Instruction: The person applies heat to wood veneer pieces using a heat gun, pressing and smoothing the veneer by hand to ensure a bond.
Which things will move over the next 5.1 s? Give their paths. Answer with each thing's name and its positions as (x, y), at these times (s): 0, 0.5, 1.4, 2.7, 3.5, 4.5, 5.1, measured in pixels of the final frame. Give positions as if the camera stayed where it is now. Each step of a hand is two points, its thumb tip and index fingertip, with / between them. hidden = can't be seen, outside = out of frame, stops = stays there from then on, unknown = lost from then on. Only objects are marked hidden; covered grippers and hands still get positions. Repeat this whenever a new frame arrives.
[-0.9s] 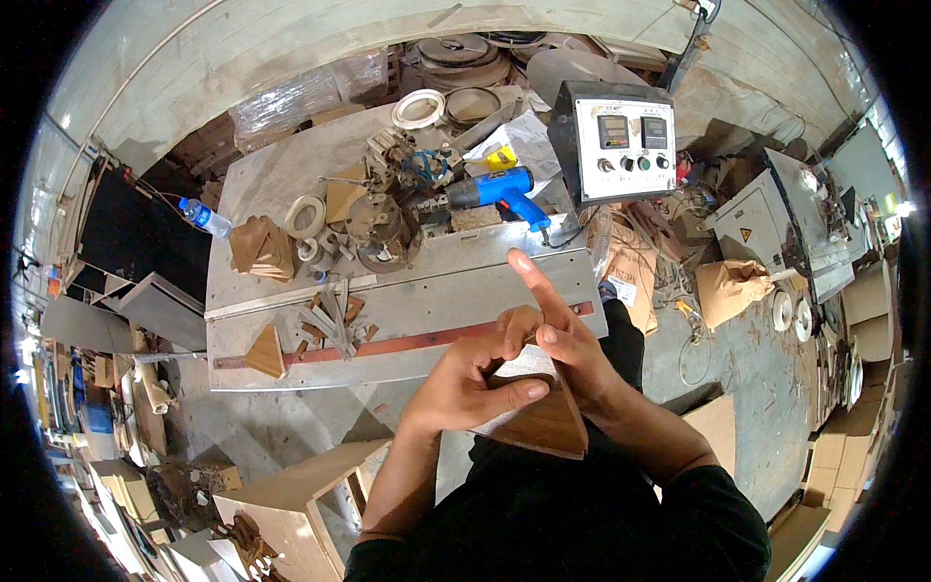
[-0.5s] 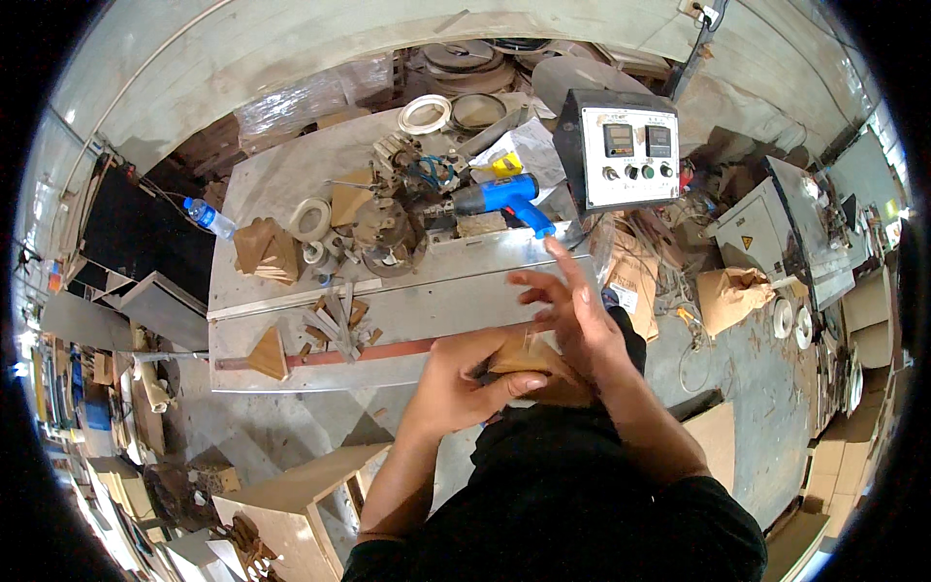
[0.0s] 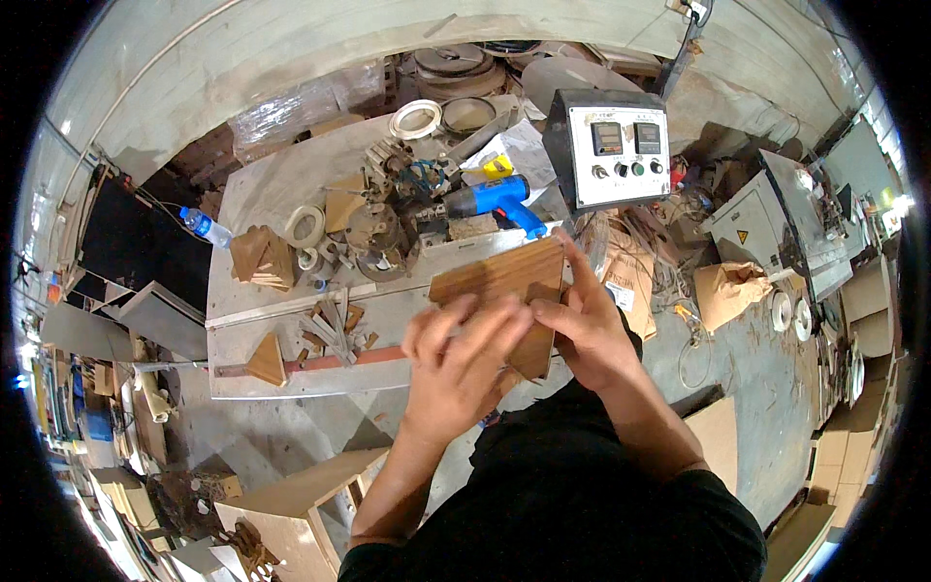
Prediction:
triangular wood-veneered board: (506, 298) (484, 294) (516, 308) (476, 285) (284, 417) (226, 571) (228, 567)
left hand: (526, 374)/(509, 316) (474, 290)/(453, 263) (505, 303)/(478, 273) (446, 283)/(473, 248) (294, 404)/(298, 399) (232, 560)/(241, 563) (234, 558)/(238, 555)
right hand: (538, 304)/(557, 238) (530, 291)/(552, 194) (595, 227)/(538, 177) (551, 359)/(574, 207) (483, 281)/(486, 240) (459, 342)/(446, 315) (460, 343)/(451, 319)

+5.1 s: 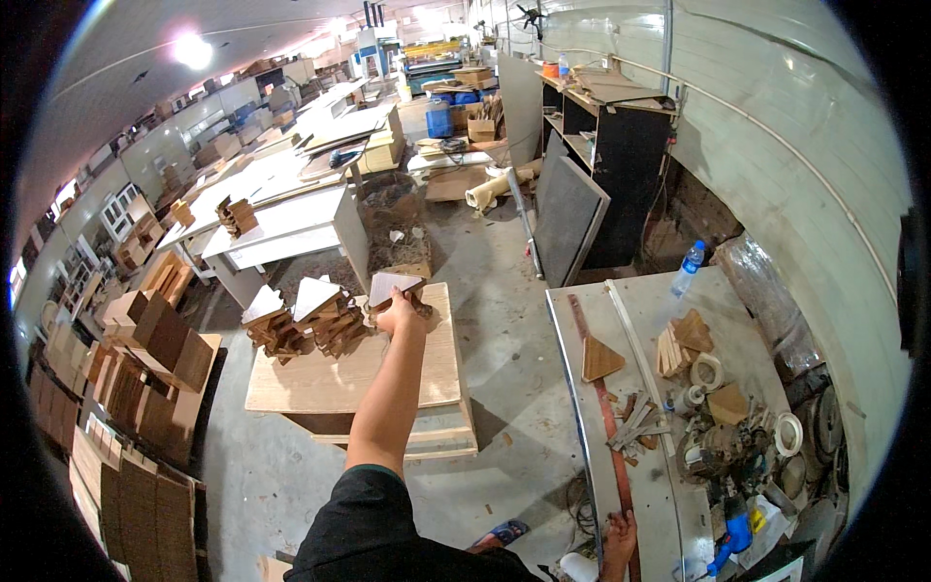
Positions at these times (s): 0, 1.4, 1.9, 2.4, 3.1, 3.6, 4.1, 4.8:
left hand: (390, 287)/(392, 292) (478, 381)/(479, 390) (617, 516)/(622, 513) (630, 525)/(637, 521) (630, 514)/(644, 506) (625, 507)/(636, 498) (617, 506)/(629, 497) (538, 493)/(535, 488)
right hand: (614, 524)/(630, 511) (616, 528)/(613, 534) (636, 531)/(623, 543) (642, 536)/(633, 526) (604, 546)/(629, 518) (603, 544)/(629, 510) (591, 545)/(620, 513) (571, 530)/(577, 512)

